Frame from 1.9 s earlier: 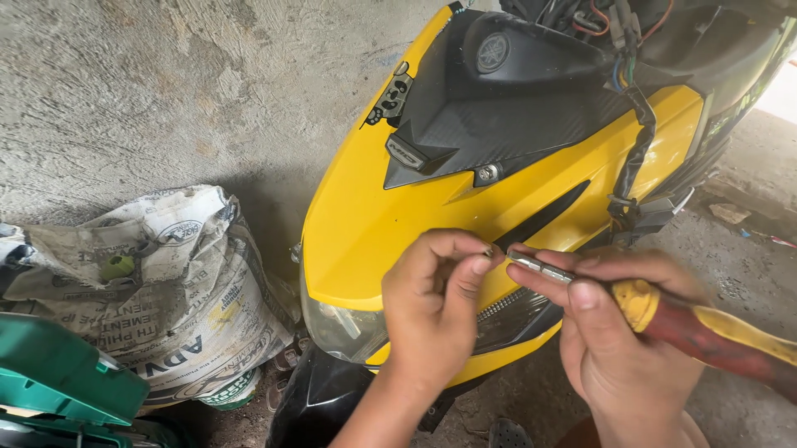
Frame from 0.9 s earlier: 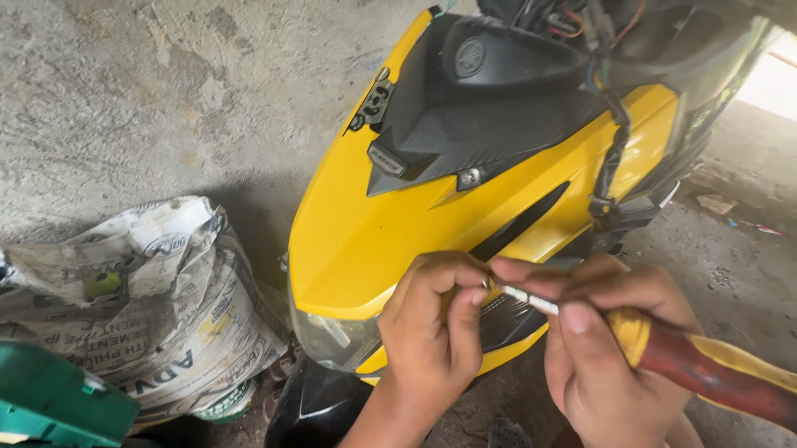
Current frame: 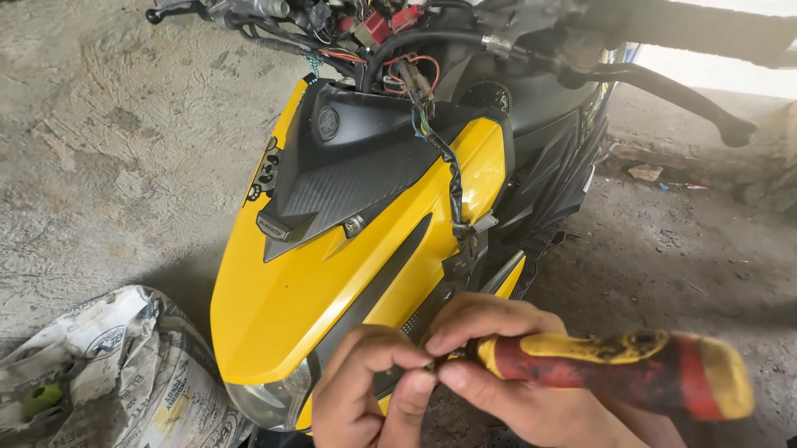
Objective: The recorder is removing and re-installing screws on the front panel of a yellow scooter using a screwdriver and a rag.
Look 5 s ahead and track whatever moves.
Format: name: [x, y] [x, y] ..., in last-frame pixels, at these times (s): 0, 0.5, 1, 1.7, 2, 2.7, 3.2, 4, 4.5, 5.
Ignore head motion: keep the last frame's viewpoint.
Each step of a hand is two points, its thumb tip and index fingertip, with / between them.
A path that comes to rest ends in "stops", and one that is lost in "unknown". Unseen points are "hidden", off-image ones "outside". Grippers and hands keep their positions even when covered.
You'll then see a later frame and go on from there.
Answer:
red and yellow screwdriver: [573, 361] [588, 381] [651, 295] [615, 254] [608, 257] [586, 243] [586, 218] [571, 203] [558, 206] [586, 206]
small screw: [432, 366] [476, 329] [491, 286] [510, 234] [501, 230] [487, 218] [484, 219] [481, 215] hidden hidden
black wired switch with gray button: [472, 241] [472, 241] [472, 241] [466, 236] [468, 231] [471, 234] [474, 232] [472, 238] [459, 238] [429, 240]
left hand: [431, 369]/[419, 360] [472, 341]/[473, 342] [496, 272]/[483, 249] [486, 226]/[474, 219] [474, 223]/[474, 222] [482, 228]/[480, 225] [480, 230]/[480, 225] [476, 230]/[479, 229] [458, 230]/[462, 220] [457, 237]/[442, 225]
right hand: [442, 373]/[440, 354] [491, 352]/[493, 330] [526, 289]/[533, 275] [515, 245]/[523, 230] [501, 241]/[510, 230] [487, 233]/[503, 222] [492, 233]/[508, 213] [493, 226]/[492, 207] [480, 232]/[478, 211] [528, 206]/[500, 207]

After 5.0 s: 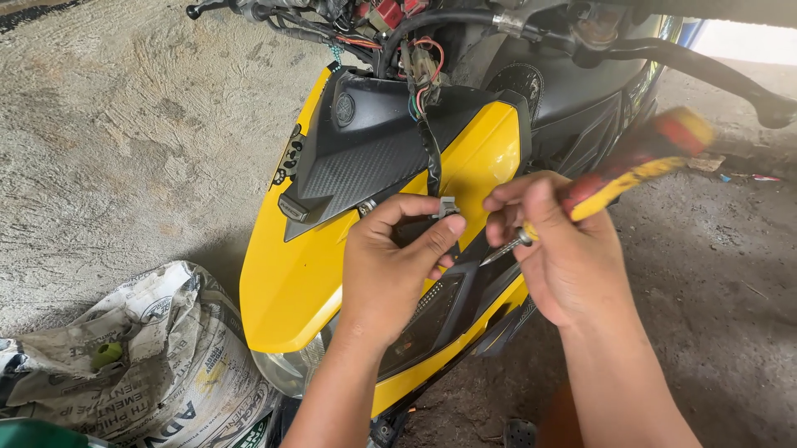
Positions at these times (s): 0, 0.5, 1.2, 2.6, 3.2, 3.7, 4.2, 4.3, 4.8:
red and yellow screwdriver: [592, 193] [617, 238] [527, 279] [418, 315] stops
black wired switch with gray button: [433, 227] [410, 222] [385, 214] [373, 216] [369, 216] stops
left hand: [459, 224]/[447, 213] [421, 217]/[422, 202] [389, 212]/[397, 203] [378, 222]/[384, 213] [375, 220]/[381, 209] stops
right hand: [529, 194]/[504, 194] [535, 219]/[527, 209] [444, 266]/[435, 245] [383, 278]/[376, 262] stops

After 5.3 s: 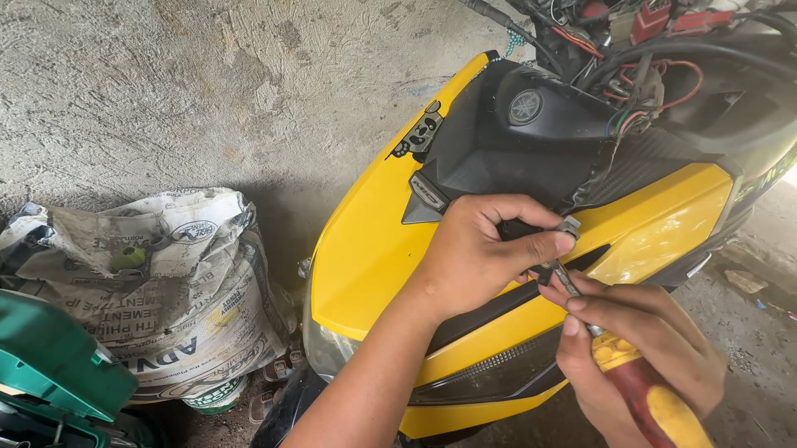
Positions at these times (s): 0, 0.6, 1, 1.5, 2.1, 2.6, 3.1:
red and yellow screwdriver: [630, 377] [628, 378] [629, 375] [641, 374] [660, 370] [752, 364] [793, 370]
black wired switch with gray button: [543, 233] [543, 233] [543, 232] [546, 232] [545, 238] [559, 244] [585, 256]
left hand: [565, 241]/[565, 234] [566, 245]/[564, 234] [565, 243]/[563, 233] [567, 243]/[565, 232] [566, 247]/[563, 237] [582, 258]/[583, 243] [612, 282]/[615, 242]
right hand: [566, 312]/[573, 298] [564, 313]/[573, 297] [565, 311]/[574, 297] [569, 312]/[578, 295] [584, 310]/[591, 300] [673, 306]/[666, 297] [689, 303]/[682, 288]

